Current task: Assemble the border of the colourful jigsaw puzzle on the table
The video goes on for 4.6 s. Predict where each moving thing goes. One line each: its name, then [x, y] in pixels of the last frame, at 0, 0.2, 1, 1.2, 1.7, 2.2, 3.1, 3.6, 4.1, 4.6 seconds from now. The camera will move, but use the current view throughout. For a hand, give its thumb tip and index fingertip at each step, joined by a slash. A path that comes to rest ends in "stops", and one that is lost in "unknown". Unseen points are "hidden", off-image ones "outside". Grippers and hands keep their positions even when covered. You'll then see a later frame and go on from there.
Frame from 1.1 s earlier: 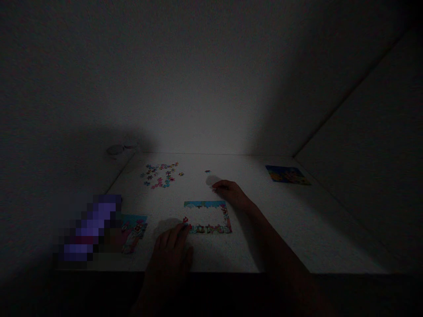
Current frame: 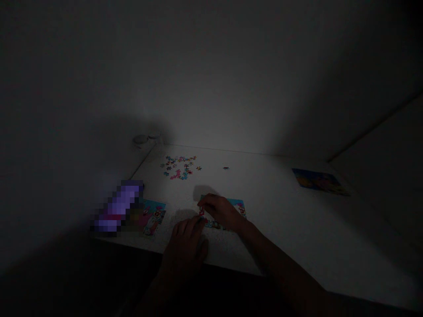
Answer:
small blue jigsaw edge piece: [225, 167] [225, 167] [225, 167] [225, 167] [225, 167] [225, 167] [227, 176] [227, 178] [226, 178] [217, 183]
left hand: [203, 240]/[207, 223] [203, 240]/[207, 223] [204, 240]/[208, 222] [203, 240]/[207, 222] [205, 238]/[208, 225] [205, 233]/[208, 217] stops
right hand: [203, 207]/[196, 209] [204, 208]/[196, 210] [203, 211]/[197, 211] [203, 211]/[196, 210] [225, 188]/[219, 186] [231, 182]/[229, 177] [230, 177]/[228, 175] [227, 178]/[228, 175] [228, 179]/[227, 177] [219, 183]/[218, 182]

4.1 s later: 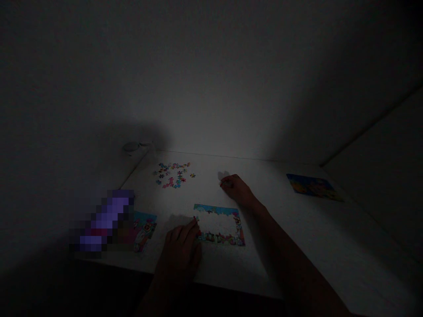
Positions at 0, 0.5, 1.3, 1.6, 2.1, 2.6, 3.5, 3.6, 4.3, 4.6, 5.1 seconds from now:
small blue jigsaw edge piece: [221, 185] [210, 191] [198, 206] [197, 209] [197, 209] [195, 212] [194, 213] [195, 214] stops
right hand: [222, 186]/[221, 183] [213, 190]/[211, 190] [200, 205]/[197, 206] [200, 205]/[196, 207] [200, 206]/[195, 207] [197, 208]/[194, 210] [197, 210]/[193, 210] [197, 210]/[193, 211] stops

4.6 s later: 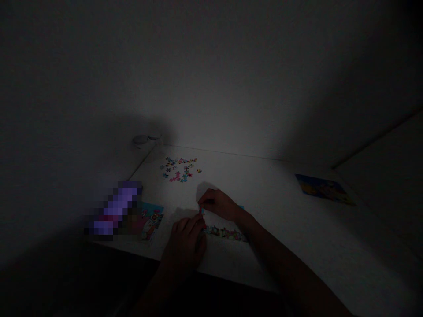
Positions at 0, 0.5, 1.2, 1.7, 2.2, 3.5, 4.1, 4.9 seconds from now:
left hand: [201, 236]/[207, 226] [201, 236]/[206, 226] [199, 237]/[207, 225] [202, 220]/[207, 212] [202, 219]/[206, 211] [204, 222]/[203, 206] [210, 230]/[202, 205] [210, 231]/[203, 202]
right hand: [202, 206]/[198, 206] [202, 206]/[199, 208] [209, 198]/[208, 197] [207, 201]/[204, 202] [206, 201]/[203, 201] [250, 222]/[245, 212] [239, 236]/[241, 216] [238, 238]/[242, 216]

